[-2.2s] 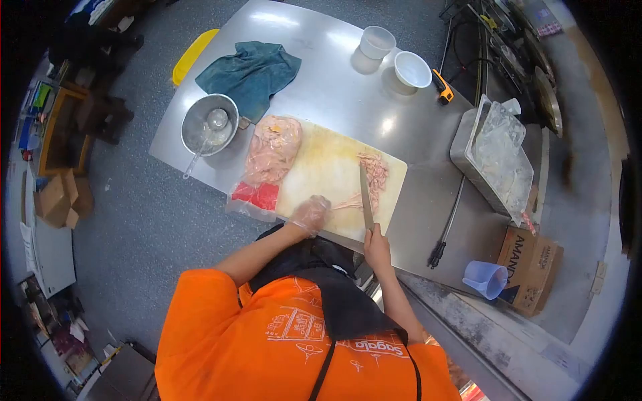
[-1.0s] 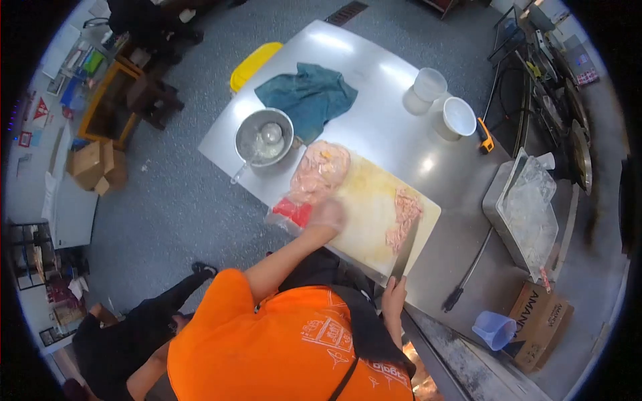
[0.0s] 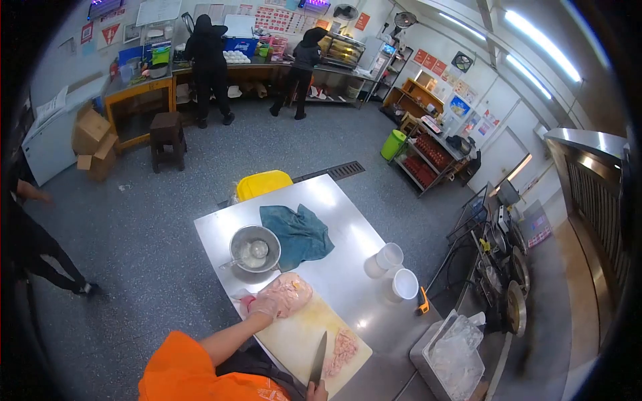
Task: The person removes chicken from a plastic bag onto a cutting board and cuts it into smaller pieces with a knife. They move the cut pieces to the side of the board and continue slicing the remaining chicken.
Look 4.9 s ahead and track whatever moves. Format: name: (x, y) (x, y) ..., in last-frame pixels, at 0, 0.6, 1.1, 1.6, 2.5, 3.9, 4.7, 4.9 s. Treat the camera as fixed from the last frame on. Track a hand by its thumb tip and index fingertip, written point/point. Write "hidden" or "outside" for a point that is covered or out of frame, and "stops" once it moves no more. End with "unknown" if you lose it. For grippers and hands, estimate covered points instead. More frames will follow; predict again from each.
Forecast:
kitchen knife: (319, 361) (326, 362) (336, 369) (323, 375) (325, 365) (318, 357) (308, 361) (314, 332)
narrow raw chicken piece: hidden hidden (316, 340) (321, 340) (314, 356) (311, 358) (308, 347) (301, 344)
left hand: (272, 307)/(272, 308) (296, 306)/(295, 305) (292, 331)/(294, 331) (323, 337)/(319, 339) (303, 361)/(303, 358) (311, 355)/(312, 340) (292, 357)/(295, 352) (286, 359)/(291, 355)
right hand: (312, 381)/(318, 380) (315, 381)/(325, 376) (323, 389)/(325, 391) (313, 393)/(316, 394) (317, 387)/(319, 388) (313, 381)/(315, 382) (305, 381)/(307, 382) (306, 353)/(311, 354)

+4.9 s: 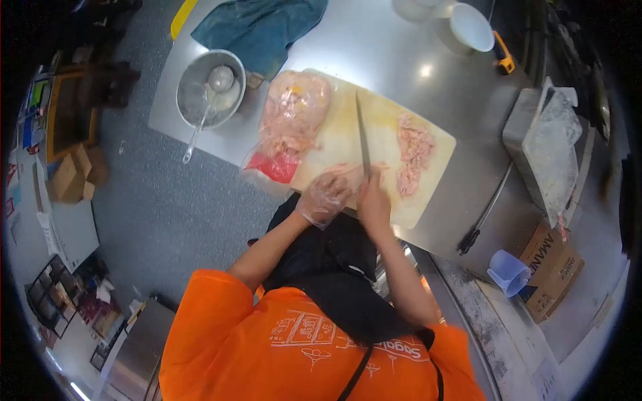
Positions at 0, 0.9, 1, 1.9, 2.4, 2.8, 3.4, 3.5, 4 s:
kitchen knife: (363, 140) (349, 165) (347, 156) (392, 178) (370, 173) (374, 189) (358, 186) (342, 142) (346, 140)
narrow raw chicken piece: (351, 171) (344, 178) (345, 180) (379, 182) (372, 181) (364, 178) (349, 184) stops
left hand: (343, 199)/(345, 190) (338, 189)/(335, 176) (341, 177)/(333, 170) (372, 182)/(369, 173) (359, 187)/(364, 178) (356, 195)/(357, 188) (341, 200)/(344, 193) (342, 202)/(346, 193) (345, 186)/(341, 181)
right hand: (364, 180)/(371, 176) (351, 202)/(358, 194) (351, 198)/(357, 190) (392, 219)/(396, 215) (382, 214)/(387, 208) (381, 223)/(387, 217) (363, 215)/(370, 208) (354, 191)/(360, 182) (353, 187)/(360, 181)

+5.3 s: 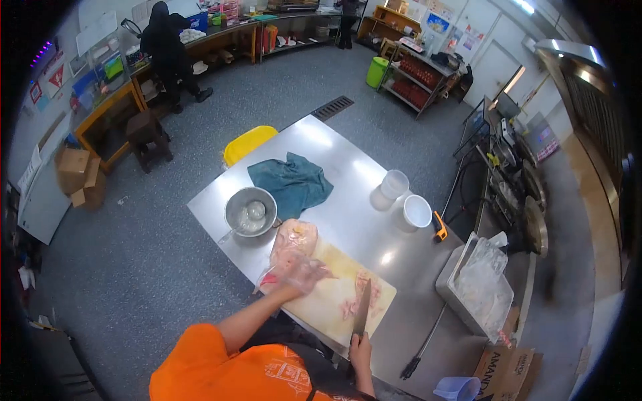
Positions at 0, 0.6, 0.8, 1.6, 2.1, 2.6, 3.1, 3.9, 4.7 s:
kitchen knife: (362, 312) (344, 312) (344, 310) (354, 315) (331, 310) (358, 303) (363, 310) (313, 305) (305, 308)
broad raw chicken skin piece: (319, 271) (326, 305) (323, 299) (324, 306) (327, 308) (330, 308) (334, 310) (320, 307) (309, 310)
left hand: (322, 276)/(327, 273) (321, 298)/(321, 299) (312, 282)/(320, 288) (309, 319)/(308, 317) (311, 318)/(311, 312) (309, 318)/(305, 314) (318, 310)/(312, 306) (302, 291)/(306, 295) (287, 288)/(290, 294)
right hand: (355, 334)/(357, 336) (340, 334)/(343, 334) (340, 334)/(343, 333) (347, 338)/(349, 339) (338, 334)/(342, 333) (352, 328)/(355, 328) (358, 334)/(361, 335) (325, 331)/(328, 330) (321, 331)/(325, 331)

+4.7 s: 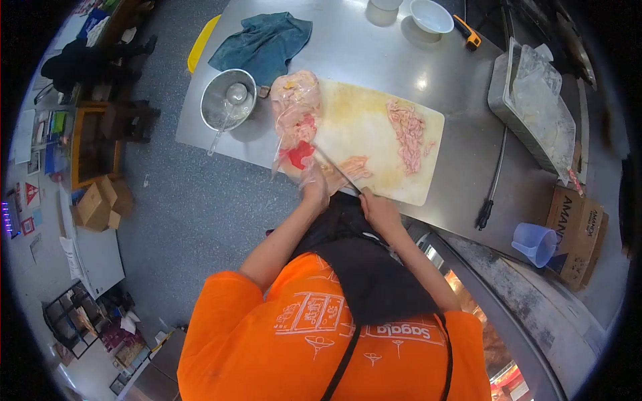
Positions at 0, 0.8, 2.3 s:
kitchen knife: (339, 171) (389, 152) (378, 152)
broad raw chicken skin piece: (346, 171) (330, 161) (362, 164)
left hand: (309, 157)/(318, 161) (343, 150)/(337, 150) (358, 192)/(354, 188)
right hand: (368, 194)/(373, 192) (400, 184)/(405, 177) (391, 185)/(395, 182)

